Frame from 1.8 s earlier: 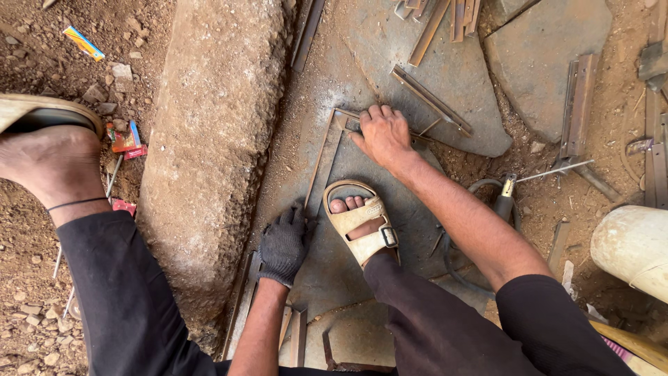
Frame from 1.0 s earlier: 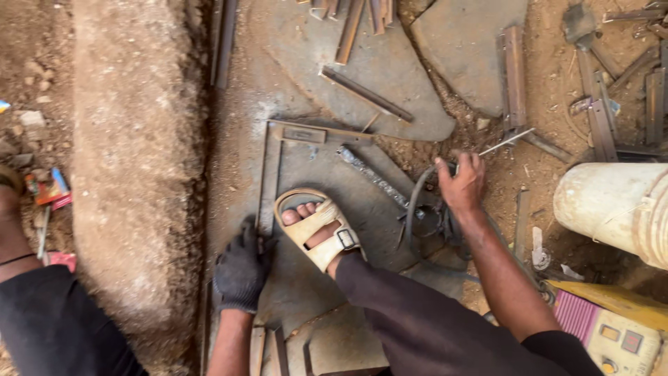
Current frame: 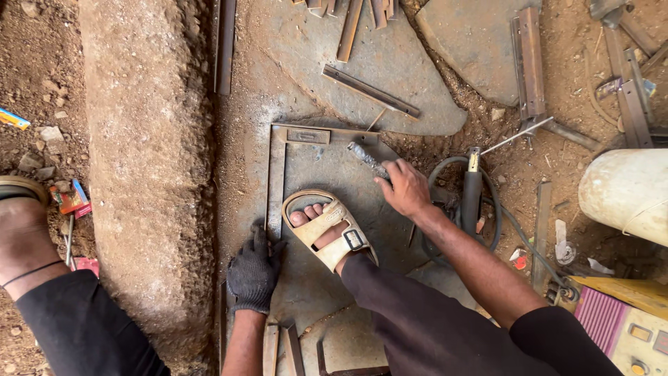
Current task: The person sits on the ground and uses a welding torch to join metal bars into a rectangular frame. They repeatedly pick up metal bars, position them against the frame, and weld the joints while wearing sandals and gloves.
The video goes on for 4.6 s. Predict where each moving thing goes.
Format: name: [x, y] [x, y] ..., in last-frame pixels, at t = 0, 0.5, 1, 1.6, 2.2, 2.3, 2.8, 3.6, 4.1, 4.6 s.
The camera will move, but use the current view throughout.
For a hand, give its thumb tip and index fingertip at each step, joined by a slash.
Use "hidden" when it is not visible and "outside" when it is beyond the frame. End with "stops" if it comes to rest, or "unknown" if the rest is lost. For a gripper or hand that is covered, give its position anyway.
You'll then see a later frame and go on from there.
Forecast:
welding electrode holder with rod: [472, 191] [472, 191] [472, 191] [481, 183] [477, 185] [426, 203] [331, 217] [318, 217] [318, 216] [322, 210]
long rusty angle bar: [268, 184] [270, 182] [272, 181] [275, 179] [282, 180] stops
left hand: [282, 244]/[257, 222] [282, 244]/[259, 221] [283, 245]/[259, 221] [285, 245]/[259, 223] [286, 248]/[265, 224] [286, 248]/[266, 224] [281, 248]/[267, 226] stops
right hand: [377, 181]/[386, 165] [381, 174]/[393, 160] [426, 154]/[443, 148] [471, 170]/[508, 162] [475, 181]/[468, 168] [436, 207]/[424, 184] [339, 210]/[338, 186] [325, 207]/[328, 183] [327, 207]/[328, 181] [329, 202]/[334, 182]

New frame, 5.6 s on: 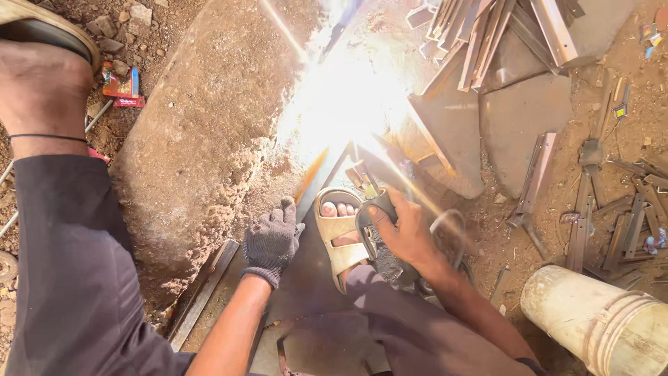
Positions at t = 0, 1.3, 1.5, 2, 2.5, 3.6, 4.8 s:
welding electrode holder with rod: [381, 207] [379, 208] [380, 208] [381, 209] [381, 209] [382, 210] [473, 250]
left hand: [298, 225]/[285, 199] [293, 231]/[287, 201] [290, 231]/[286, 201] [292, 227]/[287, 201] [289, 231]/[285, 202] [301, 229]/[287, 201] [304, 238]/[289, 205]
right hand: [371, 210]/[379, 190] [371, 210]/[378, 191] [371, 209]/[379, 189] [371, 212]/[377, 191] [371, 210]/[378, 192] [373, 212]/[379, 192] [471, 236]/[479, 243]

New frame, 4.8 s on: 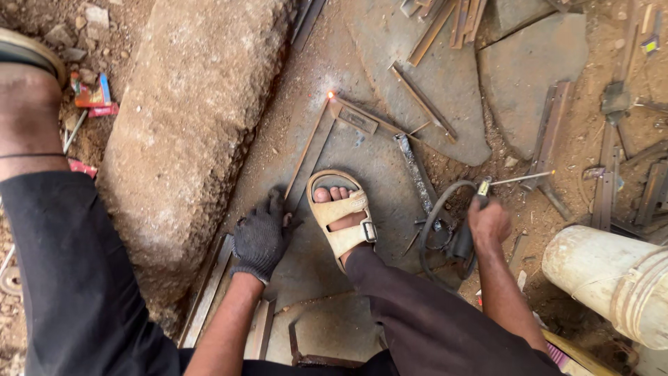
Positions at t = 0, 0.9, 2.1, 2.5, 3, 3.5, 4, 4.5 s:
short rusty angle bar: [374, 117] [363, 101] [368, 104] [371, 104] [374, 105] [378, 109] stops
weld-spattered metal bar: [416, 175] [416, 175] [416, 175] [416, 175] [416, 175] [416, 175] [416, 153] [414, 133]
left hand: [294, 219]/[274, 187] [288, 229]/[266, 198] [291, 229]/[270, 200] [292, 228]/[272, 198] [294, 227]/[272, 196] [308, 225]/[276, 192] [296, 198]/[271, 185] [212, 211]/[217, 193]
right hand: [476, 196]/[485, 202] [361, 125]/[373, 103] [361, 126]/[375, 107] [364, 126]/[377, 108] [365, 127]/[379, 111] [369, 150]/[386, 129] [414, 163]/[426, 147] [379, 139]/[376, 120]

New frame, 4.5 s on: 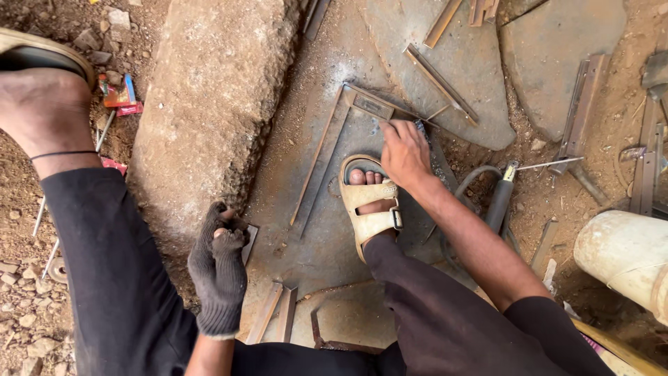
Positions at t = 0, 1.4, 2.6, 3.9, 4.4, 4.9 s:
welding electrode holder with rod: [502, 198] [500, 203] [382, 197] [378, 193] stops
weld-spattered metal bar: [423, 134] [425, 164] stops
left hand: [222, 228]/[228, 210] [297, 225]/[284, 208] [302, 228]/[291, 212] stops
right hand: [386, 143]/[382, 125] [491, 198]/[509, 206] [382, 206]/[389, 174] stops

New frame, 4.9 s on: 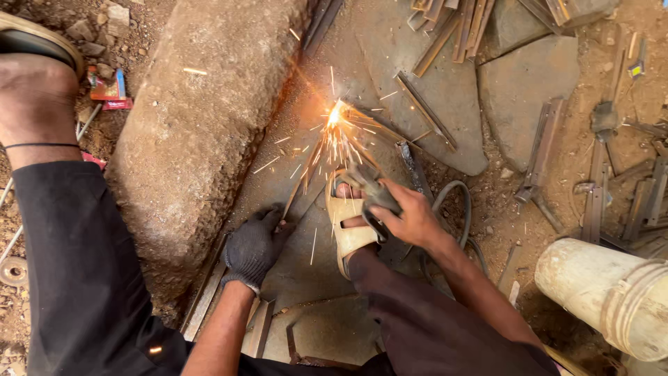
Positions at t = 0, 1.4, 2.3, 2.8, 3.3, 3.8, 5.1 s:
welding electrode holder with rod: [378, 195] [378, 196] [453, 196] [477, 224] [470, 215] stops
steel try square: [331, 164] [331, 164] [331, 164] [331, 164] [331, 164] [343, 156] [318, 150]
long rusty angle bar: [310, 167] [311, 167] [311, 162] [314, 159] [315, 159] [315, 158] [336, 162]
short rusty angle bar: [377, 126] [377, 126] [377, 126] [377, 126] [377, 126] [377, 126] [398, 136]
left hand: [293, 225]/[281, 208] [292, 224]/[284, 213] [292, 225]/[279, 209] [293, 224]/[279, 207] [295, 226]/[283, 211] [292, 228]/[279, 204] [310, 213]/[295, 199]
right hand: [374, 210]/[381, 180] [371, 207]/[379, 176] [443, 205]/[460, 187] [474, 218]/[492, 217] [359, 172]/[370, 155] [354, 163]/[360, 155] [421, 186]/[420, 183]

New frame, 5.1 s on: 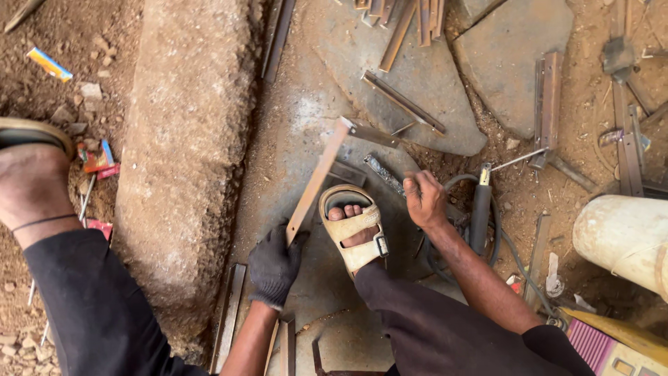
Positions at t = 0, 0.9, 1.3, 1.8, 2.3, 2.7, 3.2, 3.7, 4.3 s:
long rusty angle bar: [317, 178] outside outside hidden hidden hidden hidden hidden hidden
short rusty angle bar: [373, 135] [401, 29] hidden hidden hidden hidden hidden hidden hidden
long grey angle bar: [231, 316] [231, 316] [231, 316] [231, 316] [231, 316] [239, 313] [247, 309] [260, 286] [277, 169]
left hand: [303, 234]/[287, 223] outside outside [317, 38]/outside [196, 304]/[189, 284] [245, 319]/[227, 318] [236, 320]/[236, 317] [266, 290]/[252, 278] [284, 124]/[270, 122]
right hand: [407, 179]/[409, 174] [432, 175]/[429, 167] [447, 173]/[439, 168] [437, 176]/[429, 169] [424, 184]/[391, 163] [544, 256]/[495, 219] [559, 291]/[519, 249] [490, 238]/[461, 217] [456, 189]/[437, 183]

